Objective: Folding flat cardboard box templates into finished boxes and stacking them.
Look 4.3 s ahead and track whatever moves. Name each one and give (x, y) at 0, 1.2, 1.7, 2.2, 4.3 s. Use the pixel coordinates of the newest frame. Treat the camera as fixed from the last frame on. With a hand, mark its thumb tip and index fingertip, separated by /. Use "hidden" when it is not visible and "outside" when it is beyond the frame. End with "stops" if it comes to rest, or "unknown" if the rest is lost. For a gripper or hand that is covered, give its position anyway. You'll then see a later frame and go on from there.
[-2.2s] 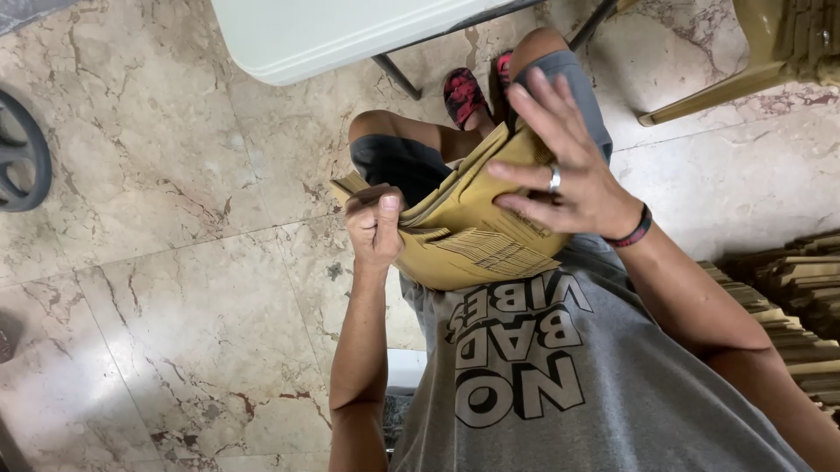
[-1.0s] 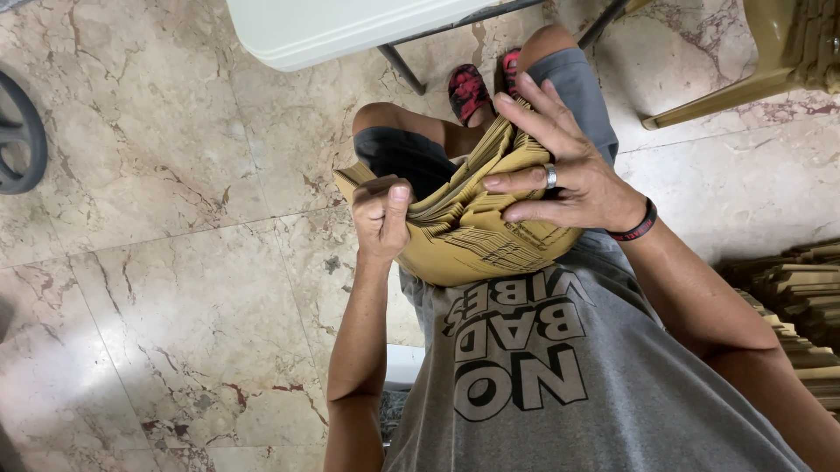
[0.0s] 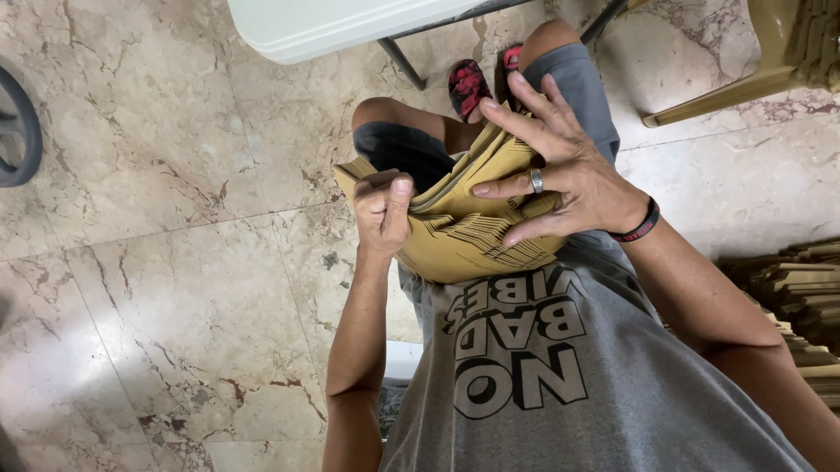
stack of flat cardboard box templates: (462, 212) (457, 211) (457, 211) (480, 179) (496, 172)
left hand: (404, 179)/(389, 214) (407, 177)/(393, 214) (405, 177)/(392, 214) (505, 49)/(484, 89) (511, 54)/(534, 45)
right hand: (499, 242)/(477, 194) (488, 240)/(470, 198) (484, 204)/(472, 194) (563, 110)/(561, 89) (672, 169)/(654, 169)

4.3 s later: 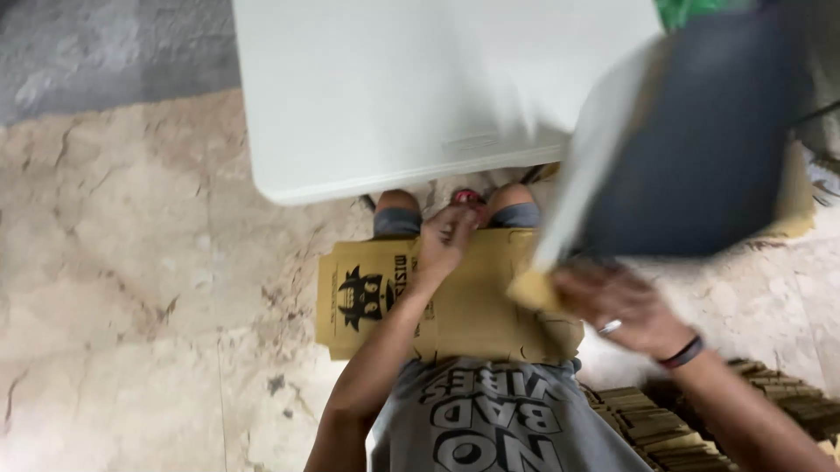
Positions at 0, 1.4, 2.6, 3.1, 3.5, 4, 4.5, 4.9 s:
stack of flat cardboard box templates: (453, 296) (465, 290) (411, 0) outside (367, 42) (351, 46) (349, 50) (346, 52)
left hand: (461, 212)/(477, 207) (346, 305)/(326, 279) (246, 61)/(189, 15) (244, 69)/(203, 27) (205, 47)/(204, 24) (210, 62)/(201, 44) (205, 55)/(208, 59) (193, 62)/(196, 62)
right hand: (580, 298)/(568, 298) (553, 272)/(563, 274) outside outside (490, 7)/(501, 0) (469, 20)/(484, 28) (479, 102)/(496, 105) (474, 95)/(485, 98)

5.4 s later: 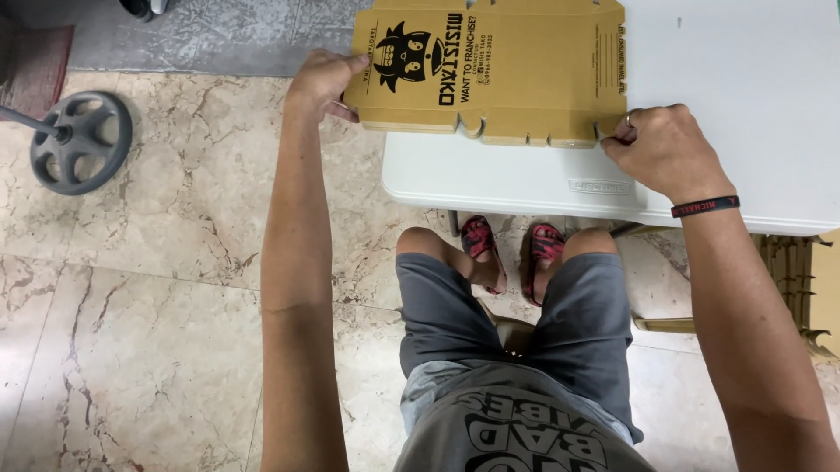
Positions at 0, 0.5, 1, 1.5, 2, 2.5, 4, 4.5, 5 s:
stack of flat cardboard box templates: (488, 71) (492, 69) (467, 81) stops
left hand: (369, 62)/(365, 62) (380, 62)/(368, 72) (356, 251)/(367, 230) (621, 258)/(616, 257) (676, 182)/(676, 178) (675, 181)/(675, 177) (799, 330)/(785, 320) outside/(793, 308) outside/(794, 304)
right hand: (611, 143)/(619, 150) (612, 141)/(625, 151) outside outside outside outside outside outside outside

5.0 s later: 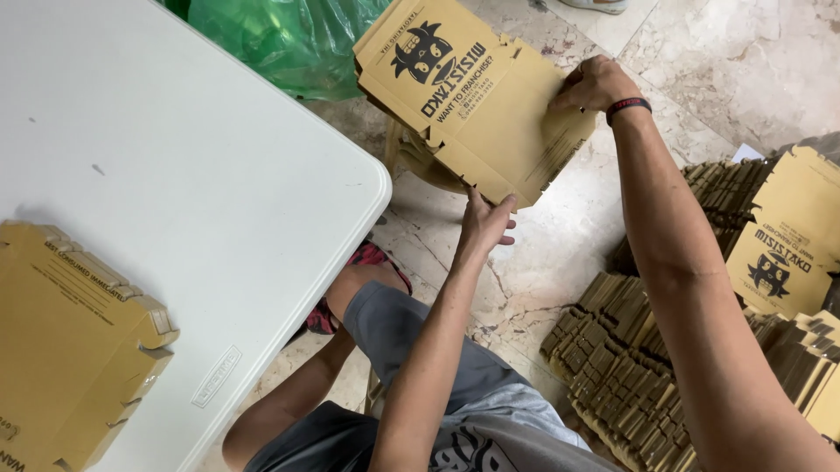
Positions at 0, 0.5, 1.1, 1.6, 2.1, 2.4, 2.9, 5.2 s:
stack of flat cardboard box templates: (475, 98) (476, 96) (486, 99) (569, 174) (497, 307) (388, 423) outside (354, 436)
left hand: (513, 195)/(463, 185) (512, 193)/(485, 192) (502, 194)/(469, 197) (398, 235)/(445, 251) (261, 383)/(328, 354) outside outside outside
right hand: (552, 107)/(568, 97) (548, 107)/(575, 90) (557, 93)/(558, 95) (668, 178)/(642, 167) (594, 275)/(562, 261) (417, 351)/(387, 283) (462, 442)/(423, 411) (329, 366)/(297, 346)

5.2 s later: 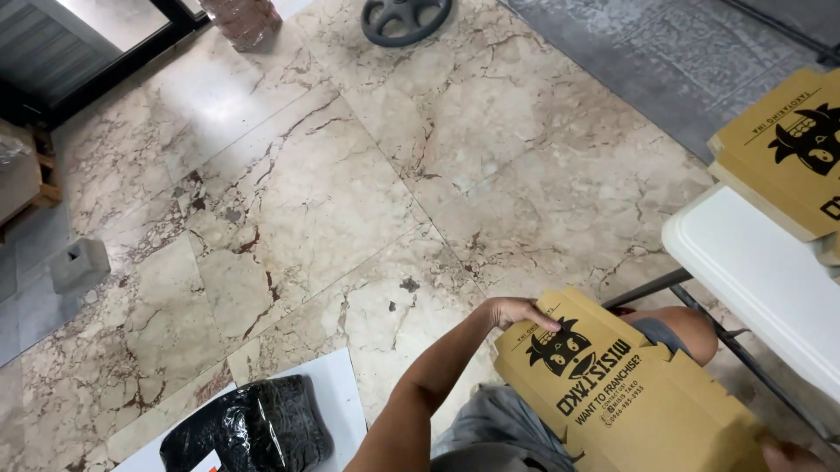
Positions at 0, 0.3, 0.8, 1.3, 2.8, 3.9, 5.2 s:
stack of flat cardboard box templates: (630, 400) (621, 395) (612, 378) (620, 386) (644, 445) outside outside
left hand: (556, 328)/(568, 331) (561, 339)/(578, 349) (547, 324)/(559, 324) (606, 323)/(635, 266) (706, 371)/(649, 378) (650, 336)/(612, 375) (654, 343)/(613, 372)
right hand: (752, 423)/(790, 401) (720, 384)/(719, 405) (743, 437)/(735, 400) (741, 458)/(718, 408) (664, 414)/(698, 446) outside outside

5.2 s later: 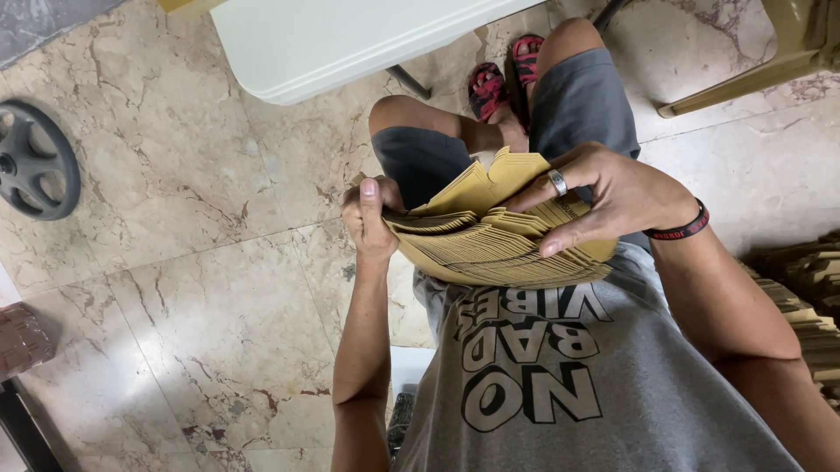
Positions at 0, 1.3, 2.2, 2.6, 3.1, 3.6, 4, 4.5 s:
stack of flat cardboard box templates: (496, 233) (492, 230) (484, 227) (489, 228) (470, 221) stops
right hand: (546, 260)/(504, 211) (525, 254)/(496, 211) (510, 257)/(487, 203) (515, 212)/(497, 176) (497, 255)/(470, 184) (496, 196)/(464, 172) (485, 266)/(456, 190) (489, 246)/(460, 193)

